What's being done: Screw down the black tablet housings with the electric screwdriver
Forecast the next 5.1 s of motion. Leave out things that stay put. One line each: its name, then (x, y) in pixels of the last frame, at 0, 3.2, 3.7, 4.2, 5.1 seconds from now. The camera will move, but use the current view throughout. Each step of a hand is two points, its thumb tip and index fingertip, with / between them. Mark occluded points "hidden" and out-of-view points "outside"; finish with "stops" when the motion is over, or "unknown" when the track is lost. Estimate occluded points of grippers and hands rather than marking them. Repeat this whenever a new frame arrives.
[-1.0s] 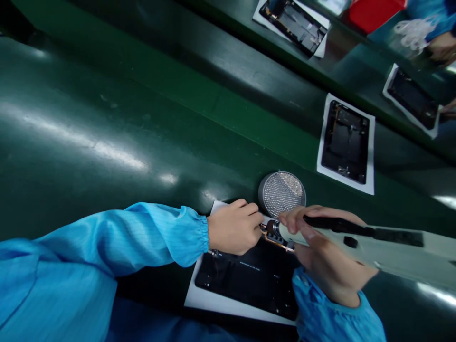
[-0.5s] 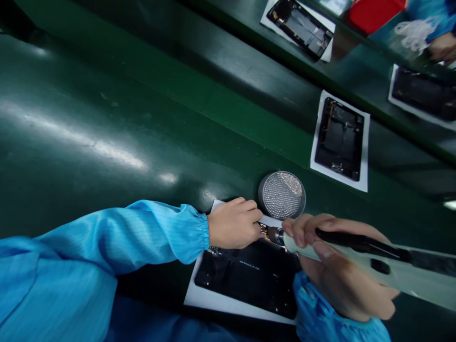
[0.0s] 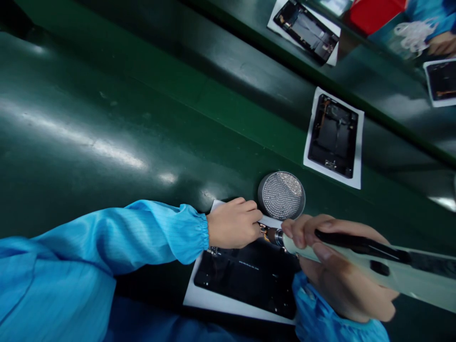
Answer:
white electric screwdriver: (381, 266) outside hidden hidden (437, 216)
black tablet housing on white sheet: (246, 274) (247, 41) stops
black tablet housing on white sheet: (335, 135) (314, 101) (359, 201) (287, 266) (270, 262)
left hand: (262, 233)/(248, 229) (272, 116)/(265, 113) (302, 175)/(310, 158) (236, 206)/(243, 205) (229, 228)/(234, 230)
right hand: (312, 243)/(327, 232) outside unknown

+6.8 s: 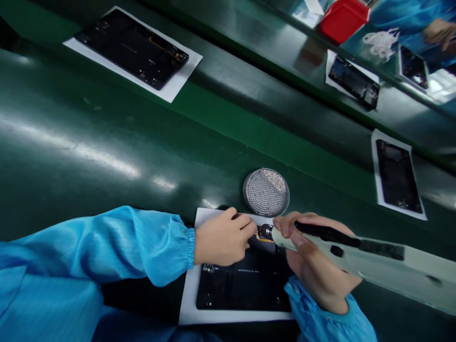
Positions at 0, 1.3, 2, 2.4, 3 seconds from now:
white electric screwdriver: (367, 260) (386, 203) (386, 203) (391, 205) (350, 253)
right hand: (291, 232)/(302, 222) (315, 184)/(330, 180) (315, 183)/(329, 181) (323, 186)/(340, 178) (281, 233)/(291, 220)

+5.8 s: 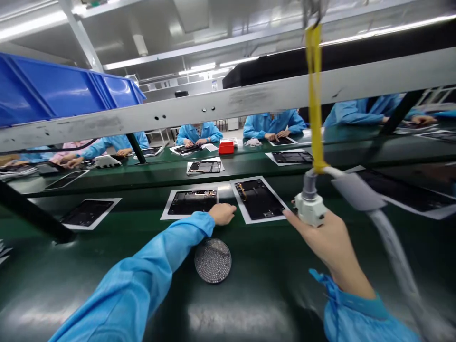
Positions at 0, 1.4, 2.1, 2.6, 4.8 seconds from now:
white electric screwdriver: (310, 209) hidden (247, 224) (260, 227) hidden
black tablet housing on white sheet: (259, 199) outside outside outside outside
round metal screw tray: (213, 260) (213, 260) (215, 259) (220, 257) (220, 254)
left hand: (234, 218)/(233, 212) (186, 303)/(192, 302) (209, 281)/(209, 286) (233, 289)/(231, 292) (166, 314)/(176, 320)

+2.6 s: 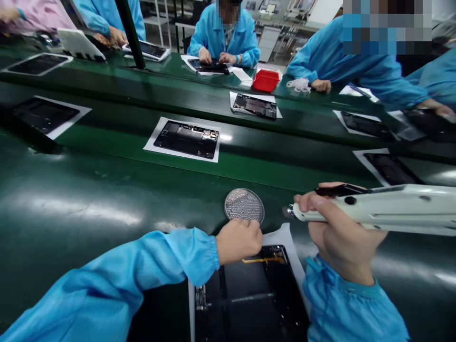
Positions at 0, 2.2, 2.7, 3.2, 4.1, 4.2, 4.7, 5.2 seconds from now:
white electric screwdriver: (378, 209) hidden hidden (282, 200) (273, 199) (282, 202) (298, 230) (284, 233)
black tablet housing on white sheet: (249, 296) (247, 326) (239, 281) (235, 289) (236, 293) (240, 292) (240, 295) (242, 299)
left hand: (250, 234)/(246, 235) (211, 271)/(222, 276) (225, 235)/(226, 236) (225, 238)/(224, 239) (224, 236)/(221, 240) (225, 236)/(223, 239) (239, 239)/(233, 243) (239, 250)/(232, 251)

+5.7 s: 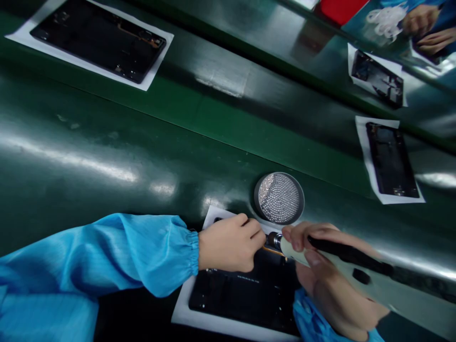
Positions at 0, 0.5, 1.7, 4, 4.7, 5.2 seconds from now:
white electric screwdriver: (374, 276) (389, 285) (405, 290) outside outside outside
black tablet housing on white sheet: (246, 279) (247, 281) (249, 278) (182, 80) stops
black tablet housing on white sheet: (392, 160) (392, 160) (392, 160) (392, 160) (329, 205) (276, 243)
left hand: (254, 247)/(245, 246) (258, 244)/(253, 239) (257, 249)/(250, 242) (301, 156)/(299, 150) unknown
right hand: (301, 247)/(314, 237) (311, 247)/(327, 237) (319, 250)/(341, 239) outside outside unknown

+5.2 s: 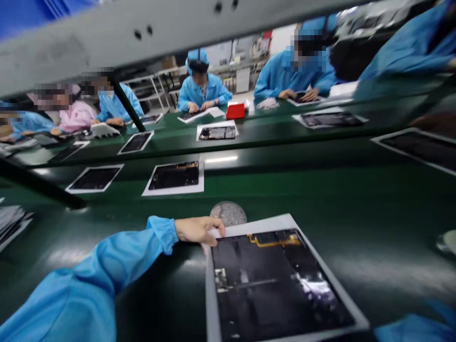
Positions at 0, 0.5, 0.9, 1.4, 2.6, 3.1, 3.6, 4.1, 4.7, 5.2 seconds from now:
white electric screwdriver: (341, 199) (274, 204) (232, 206) (219, 215) (226, 228) (231, 233) (229, 236) (227, 237) (224, 218) (227, 211)
black tablet housing on white sheet: (278, 283) (220, 302) (210, 291) (208, 294) (206, 295) (218, 303) (220, 303) (220, 304) (215, 300) (214, 300)
left hand: (220, 248)/(224, 237) (209, 260)/(212, 265) (210, 261)/(212, 262) (213, 264)/(211, 263) (222, 259)/(217, 266) (227, 274)/(225, 276) (229, 276)/(226, 276) (228, 276)/(226, 277) (225, 271)/(227, 265) (224, 269)/(229, 267)

